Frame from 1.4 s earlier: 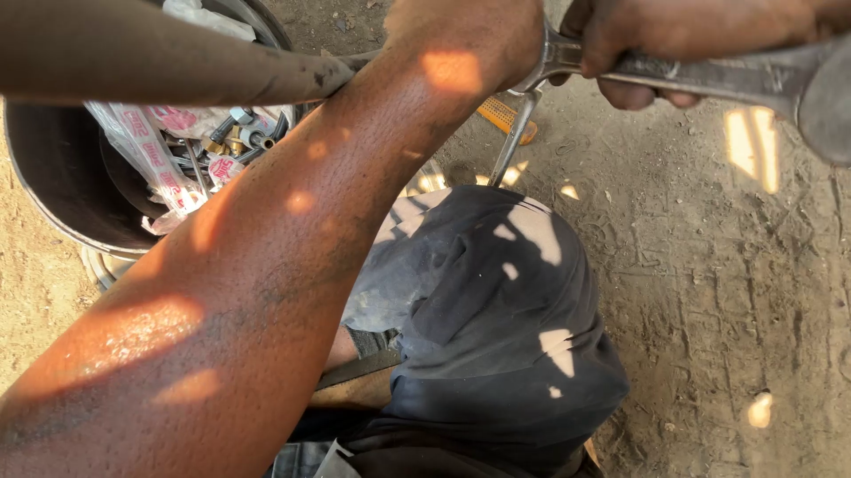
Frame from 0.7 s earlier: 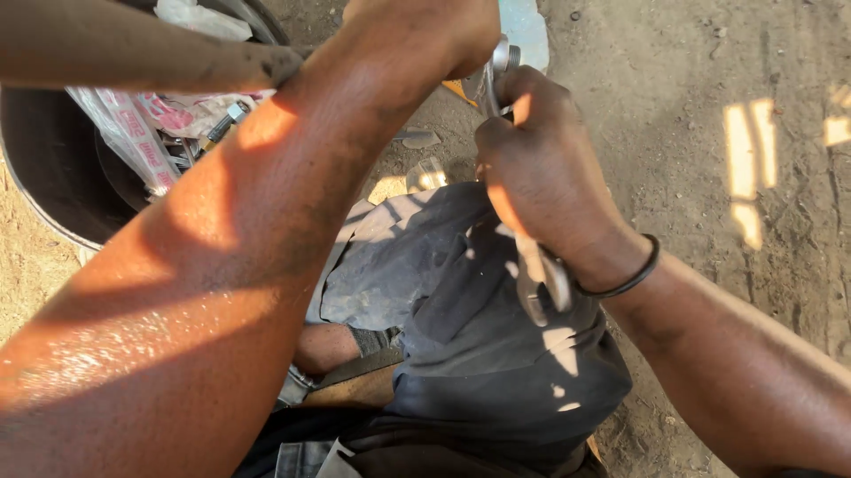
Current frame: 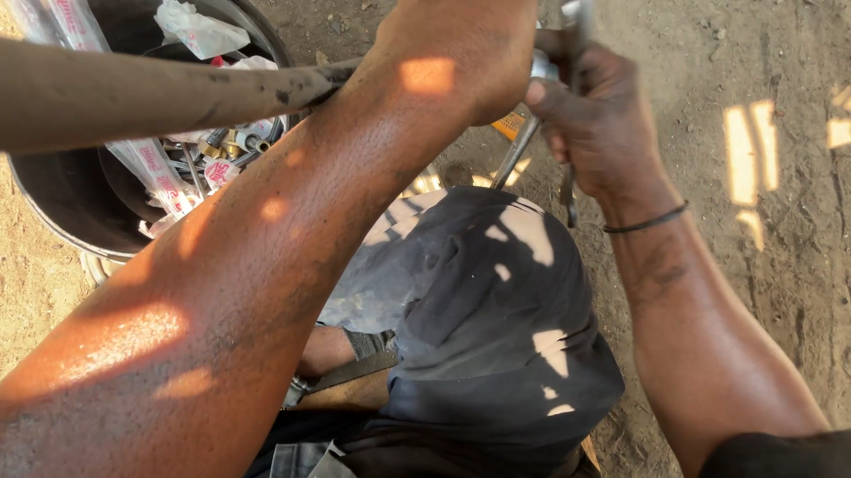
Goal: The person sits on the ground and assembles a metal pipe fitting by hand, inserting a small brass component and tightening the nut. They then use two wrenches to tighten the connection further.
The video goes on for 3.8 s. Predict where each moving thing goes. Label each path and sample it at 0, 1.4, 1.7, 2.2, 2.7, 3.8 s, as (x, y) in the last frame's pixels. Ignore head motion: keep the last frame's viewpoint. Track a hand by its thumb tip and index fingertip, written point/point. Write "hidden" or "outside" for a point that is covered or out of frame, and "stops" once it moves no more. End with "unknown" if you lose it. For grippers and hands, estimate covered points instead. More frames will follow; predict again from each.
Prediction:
bent metal pipe with hex nut fitting: (226, 96) (229, 121) (219, 155) (221, 168) (216, 159) (220, 179)
open-ended steel wrench: (573, 113) (572, 126) (563, 123) (550, 120) (537, 125) (609, 142)
offset ring spanner: (513, 157) (518, 163) (515, 165) (500, 159) (494, 163) (489, 153)
left hand: (501, 76)/(488, 63) (465, 104)/(448, 89) (452, 116)/(444, 92) (440, 104)/(435, 75) (431, 119)/(421, 78) (417, 147)/(416, 100)
right hand: (530, 81)/(529, 58) (579, 86)/(530, 84) (563, 81)/(524, 89) (531, 83)/(509, 67) (483, 116)/(482, 68) (559, 89)/(557, 119)

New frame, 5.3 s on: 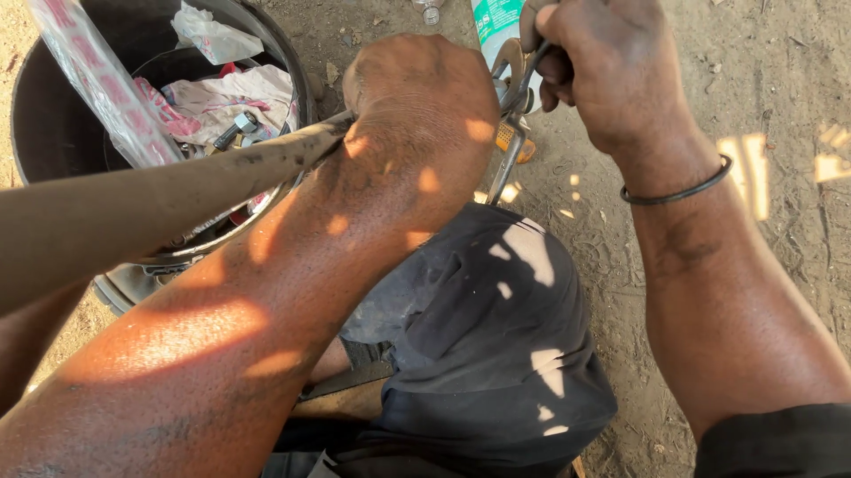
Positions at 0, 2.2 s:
open-ended steel wrench: (552, 40) (461, 19)
offset ring spanner: (505, 170) (417, 55)
left hand: (434, 154)/(439, 91) outside
right hand: (543, 19)/(531, 54) outside

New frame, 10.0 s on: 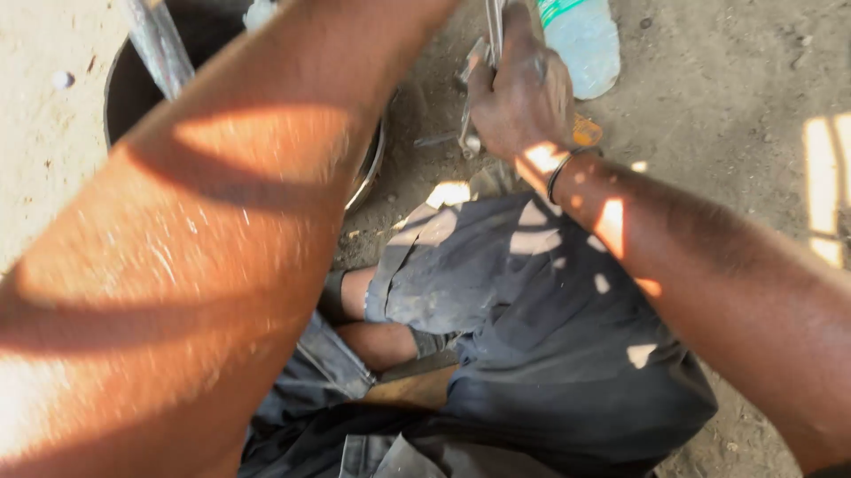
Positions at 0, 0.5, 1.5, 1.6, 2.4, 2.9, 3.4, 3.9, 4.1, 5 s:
bent metal pipe with hex nut fitting: hidden outside outside outside outside (566, 37) (615, 196) (469, 186) (405, 197) (397, 167)
open-ended steel wrench: (499, 53) (512, 58) (488, 74) (490, 85) (677, 117) (805, 124) (612, 206) (513, 187) (454, 183) (446, 168)
offset ring spanner: hidden (479, 62) (501, 161) (500, 157) (554, 157) (465, 226) (439, 295) (303, 306) (239, 292) (225, 375)
right hand: (486, 65)/(507, 25) (485, 67)/outside (479, 99)/(480, 92) (476, 107)/(477, 82) (589, 152)/(582, 136) (780, 115)/(708, 118) (671, 193)/(580, 176) (497, 201)/(469, 181) (440, 208)/(428, 199) (379, 187)/(388, 198)

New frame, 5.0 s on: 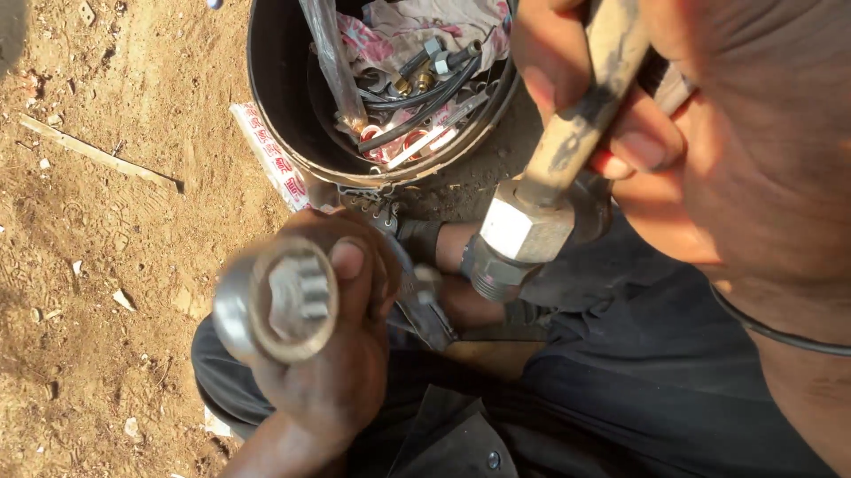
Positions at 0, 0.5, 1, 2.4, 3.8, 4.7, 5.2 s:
bent metal pipe with hex nut fitting: (598, 86) (471, 79) (489, 66) (503, 66) (379, 83) (347, 163) (331, 216)
open-ended steel wrench: (672, 93) (540, 105) (569, 58) (599, 34) (431, 128) (317, 213) (318, 258)
offset ring spanner: (352, 292) (439, 304) (463, 281) (459, 244) (345, 318) (280, 386) (232, 404)
left hand: (360, 252)/(364, 241) (421, 224)/(447, 217) (437, 180)/(457, 178) (400, 172)/(426, 128) (199, 204)/(287, 199) (97, 300)/(220, 258) (258, 330)/(195, 255)
right hand: (575, 108)/(566, 129) (532, 102)/(525, 128) (563, 46)/(549, 82) (504, 44)/(494, 42) (380, 193)/(379, 122) (291, 266)/(317, 217) (270, 292)/(306, 240)

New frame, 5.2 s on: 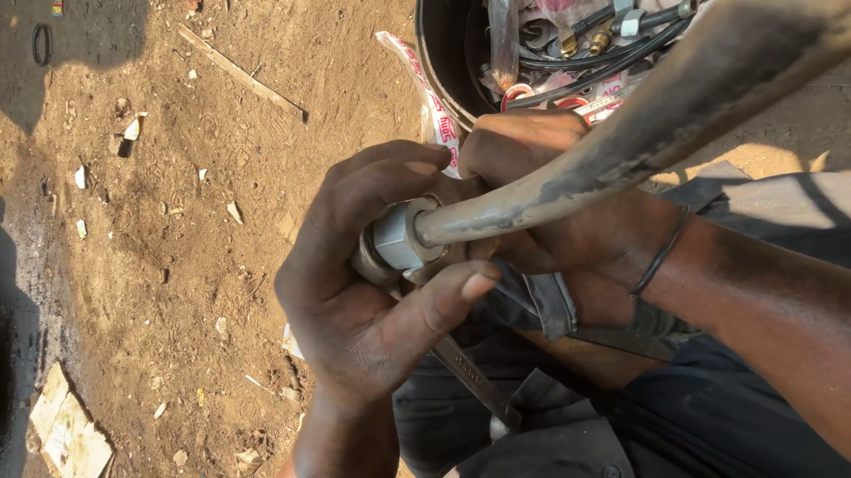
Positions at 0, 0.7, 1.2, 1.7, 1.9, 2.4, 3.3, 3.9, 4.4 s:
bent metal pipe with hex nut fitting: (605, 162) (635, 200) (651, 227) (619, 210) (661, 223) (654, 213) (587, 166) outside outside
open-ended steel wrench: (499, 212) (508, 217) (460, 296) (508, 326) (557, 318) (618, 283) (720, 134) outside (733, 140)
offset ring spanner: (439, 345) (463, 369) (467, 404) (471, 375) (485, 361) (488, 329) (460, 314) (636, 207) (535, 241)
left hand: (485, 274)/(416, 178) (482, 252)/(450, 197) (503, 270)/(452, 216) (519, 230)/(479, 194) (578, 259)/(521, 196) (491, 218)/(539, 217) (453, 158)/(523, 175) (631, 372)/(615, 392) (529, 388)/(537, 408)
right hand: (446, 236)/(483, 190) (468, 215)/(523, 231) (488, 301)/(494, 300) (494, 393)/(520, 396) (524, 374)/(560, 395) (575, 320)/(573, 346) (587, 147)/(565, 149) outside (737, 122)/(724, 139)

